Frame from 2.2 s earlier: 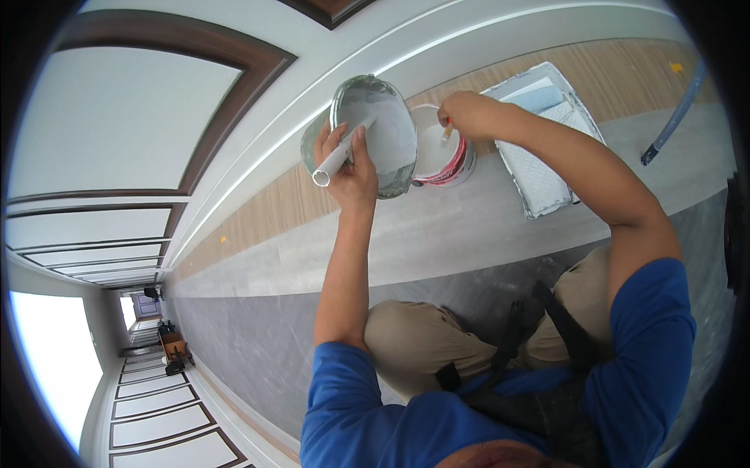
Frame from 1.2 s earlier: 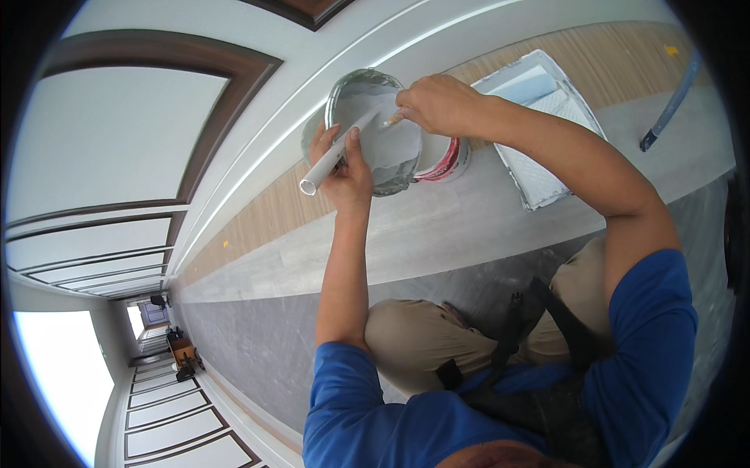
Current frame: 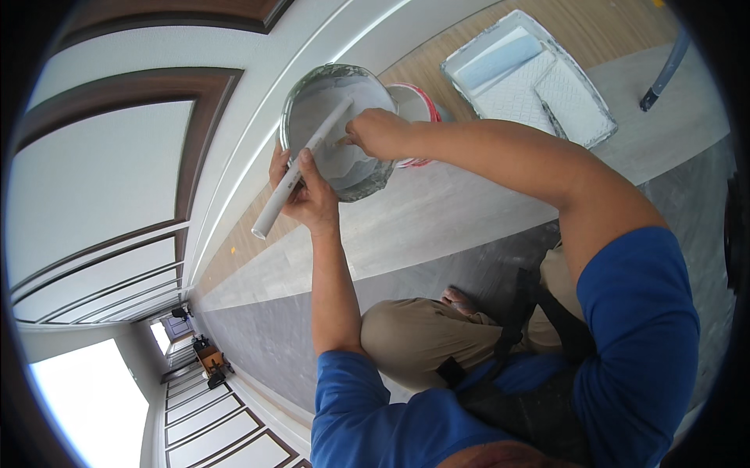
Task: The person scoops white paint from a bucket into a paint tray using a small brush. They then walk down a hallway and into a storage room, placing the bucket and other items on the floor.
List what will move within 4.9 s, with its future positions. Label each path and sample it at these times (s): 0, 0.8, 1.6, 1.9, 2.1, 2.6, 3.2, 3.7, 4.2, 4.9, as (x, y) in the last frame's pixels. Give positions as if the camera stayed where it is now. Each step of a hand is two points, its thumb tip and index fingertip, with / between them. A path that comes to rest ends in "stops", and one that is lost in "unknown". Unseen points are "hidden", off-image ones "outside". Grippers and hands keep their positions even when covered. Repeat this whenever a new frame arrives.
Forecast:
small paintbrush with orange-tipped handle: (345, 140) (363, 115) (392, 89) (414, 97) (400, 109) (393, 110) (374, 118) (382, 122) (389, 125) (365, 118)
left hand: (306, 155)/(290, 152) (308, 154)/(291, 149) (302, 152)/(285, 148) (307, 146)/(290, 143) (311, 144)/(291, 141) (316, 140)/(295, 135) (320, 136)/(298, 131) stops
right hand: (350, 144)/(359, 142) (370, 100)/(378, 107) (400, 61)/(416, 73) (414, 77)/(424, 88) (407, 98)/(411, 109) (401, 99)/(407, 109) (382, 104)/(396, 115) (401, 119)/(410, 109) (389, 126)/(400, 122) (372, 117)/(385, 113)

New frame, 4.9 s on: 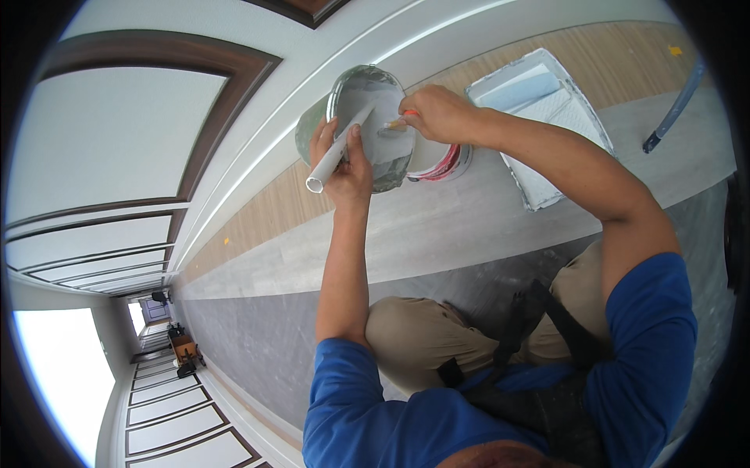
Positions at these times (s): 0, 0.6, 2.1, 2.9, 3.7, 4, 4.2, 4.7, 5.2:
paint-stained grey-green bucket: (366, 128) (368, 126) (367, 131) (354, 131) (337, 141) (327, 144) (317, 150) (324, 156) (334, 150)
white plastic stirring pipe: (340, 149) (344, 148) (324, 157) (318, 157) (294, 167) (286, 172) (280, 178) (288, 182) (295, 176)
small paintbrush with orange-tipped handle: (397, 123) (406, 108) (383, 124) (419, 119) (420, 105) (426, 104) (424, 124) (420, 110) (409, 89)
left hand: (356, 130)/(337, 120) (359, 132)/(340, 120) (328, 144)/(307, 135) (324, 145)/(303, 137) (282, 162)/(262, 162) (270, 171)/(255, 172) (256, 187)/(248, 186) (264, 194)/(258, 192) (274, 179)/(265, 179)
right hand: (404, 123)/(416, 122) (415, 108)/(420, 102) (399, 133)/(397, 123) (429, 112)/(426, 106) (427, 91)/(430, 87) (435, 92)/(433, 92) (438, 119)/(436, 115) (429, 95)/(430, 93) (424, 71)/(427, 69)

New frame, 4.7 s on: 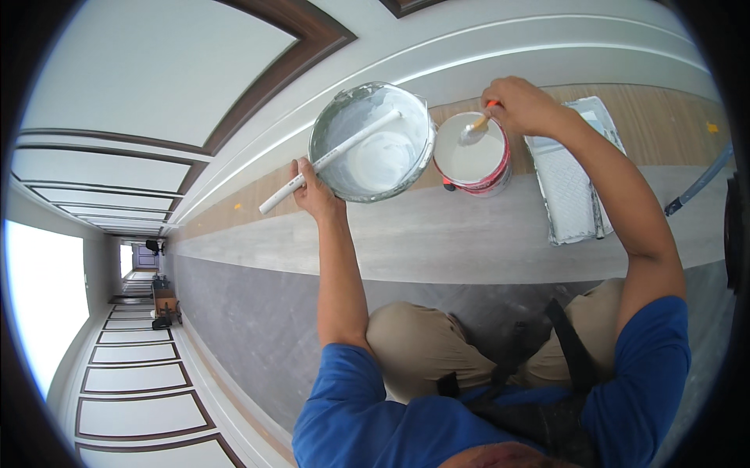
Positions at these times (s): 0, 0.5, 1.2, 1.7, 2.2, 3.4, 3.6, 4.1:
paint-stained grey-green bucket: (371, 142) (385, 138) (366, 140) (359, 152) (379, 138) (366, 175) (374, 178) (392, 188)
white plastic stirring pipe: (329, 158) (339, 153) (326, 160) (328, 172) (342, 157) (335, 189) (341, 191) (353, 206)
small paintbrush with orange-tipped handle: (480, 122) (477, 100) (483, 108) (486, 107) (470, 79) (492, 115) (497, 101) (425, 152)
left hand: (303, 162)/(295, 160) (319, 150)/(306, 149) (300, 164)/(294, 165) (298, 187)/(304, 182) (312, 165)/(309, 165) (306, 197)/(305, 195) (314, 197)/(314, 195) (334, 204)/(336, 202)
right hand: (492, 111)/(493, 108) (497, 86)/(498, 86) (503, 100)/(503, 98) (498, 89)/(499, 90) (499, 62)/(498, 67) (503, 97)/(504, 95) (513, 83)/(512, 88) (435, 130)/(432, 137)

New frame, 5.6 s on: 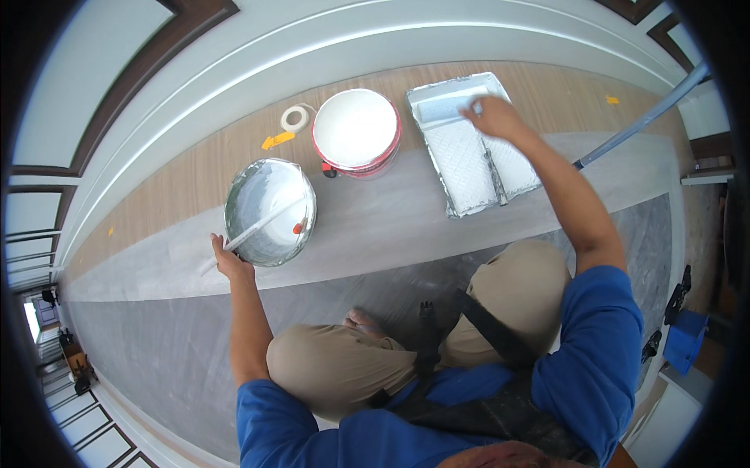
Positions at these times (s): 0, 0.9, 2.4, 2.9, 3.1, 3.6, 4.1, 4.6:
paint-stained grey-green bucket: (271, 212) (266, 214) (269, 212) (266, 243) (263, 225) (480, 111) (492, 125) (479, 133)
white plastic stirring pipe: (254, 230) (248, 236) (252, 237) (233, 257) (218, 237) (421, 106) (452, 130) (418, 128)
small paintbrush with orange-tipped handle: (299, 226) (292, 227) (297, 224) (298, 277) (294, 275) (513, 157) (525, 157) (470, 128)
light blue paint roller: (448, 109) (470, 96) (460, 111) (459, 112) (459, 112) hidden hidden hidden
left hand: (210, 236)/(221, 235) (191, 251)/(205, 270) (249, 252)/(247, 241) (226, 279)/(225, 259) (209, 263)/(210, 239) (406, 126)/(402, 112) (465, 144)/(449, 132) (448, 179)/(423, 166)
right hand: (456, 110)/(472, 108) (513, 171)/(519, 169) (495, 176)/(495, 185) (506, 179)/(512, 167) (509, 178)/(517, 168) (546, 160)/(545, 157) (579, 163)/(572, 161) (579, 110)/(575, 94)

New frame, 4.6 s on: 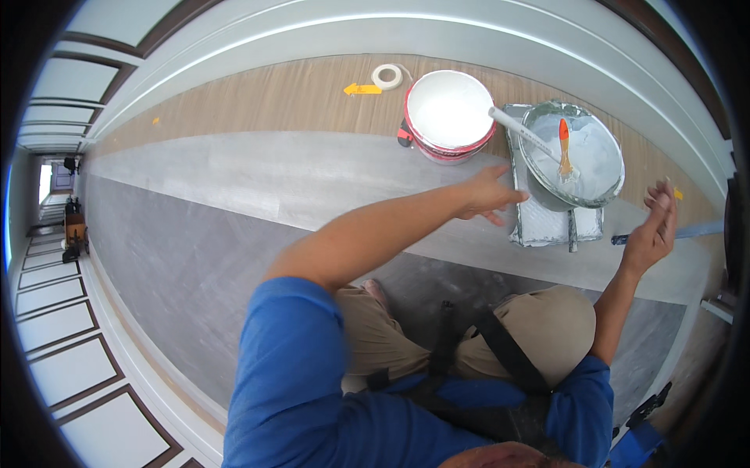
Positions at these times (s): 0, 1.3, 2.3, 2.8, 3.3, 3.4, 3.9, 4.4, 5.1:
red and white paint pail: (450, 115) (450, 115) (450, 115) (440, 134) (424, 153) (415, 177) outside hidden (157, 467)
roll of masking tape: (387, 76) (386, 82) (362, 188) (343, 287) (270, 271) (288, 276) outside outside (162, 442)
red and black utility knife: (404, 135) (401, 98) (312, 222) (318, 301) (245, 270) (263, 273) outside outside (175, 455)
left hand: (523, 200)/(501, 175) (397, 112)/(392, 100) (318, 232)/(308, 225) (326, 298)/(333, 286) (242, 279)/(300, 249) (254, 281)/(301, 262) outside outside (163, 443)/(169, 428)
right hand: (661, 197)/(663, 181) (474, 145)/(472, 165) (434, 215)/(446, 208) (459, 176)/(455, 184) (460, 205)/(447, 198) (456, 229)/(441, 223) (436, 459)/(421, 446) unknown

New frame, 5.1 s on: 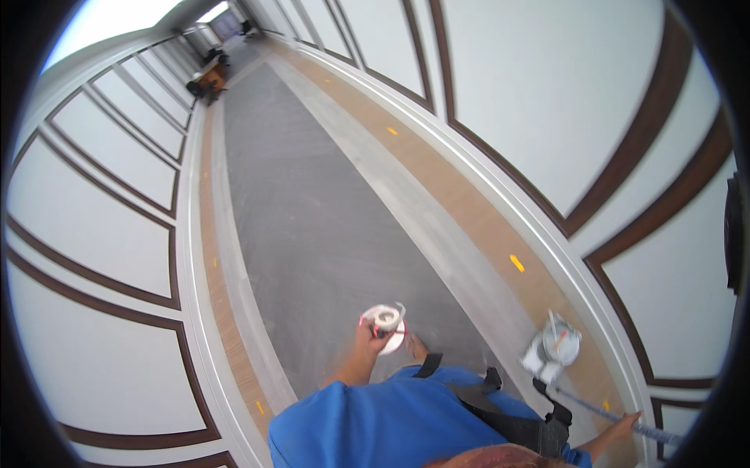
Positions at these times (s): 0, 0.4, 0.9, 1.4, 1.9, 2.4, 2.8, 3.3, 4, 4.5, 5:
red and white paint pail: (383, 329) (312, 328) (291, 275) (273, 230) (245, 187) (244, 142) (246, 114) (237, 105) (237, 89) (233, 80) (236, 63)
roll of masking tape: (387, 318) (322, 321) (292, 293) (277, 256) (248, 210) (238, 166) (247, 133) (237, 122) (234, 104) (232, 92) (232, 74)
red and black utility knife: (374, 329) (320, 332) (293, 301) (278, 261) (248, 214) (238, 169) (247, 134) (237, 123) (234, 105) (231, 93) (231, 75)
long blue-grey extension pole: (636, 427) (563, 111) (340, 106) (312, 107) (297, 87) (291, 59) (296, 44) (295, 47) (284, 40) (285, 36) (279, 31)
left hand: (372, 319)/(379, 314) (311, 325)/(317, 320) (280, 300)/(284, 300) (279, 251)/(278, 256) (241, 215)/(244, 213) (233, 169)/(235, 168) (249, 131)/(247, 134) (232, 123)/(235, 124) (231, 105)/(233, 105) (228, 93)/(230, 94) (230, 74)/(231, 75)
right hand: (642, 408)/(631, 414) (553, 301)/(554, 312) (410, 197)/(420, 204) (339, 134)/(348, 139) (322, 132)/(328, 134) (308, 90)/(313, 93) (310, 75)/(314, 77) (303, 82)/(311, 82) (286, 58)/(289, 60) (280, 61)/(282, 62) (278, 48)/(280, 50)

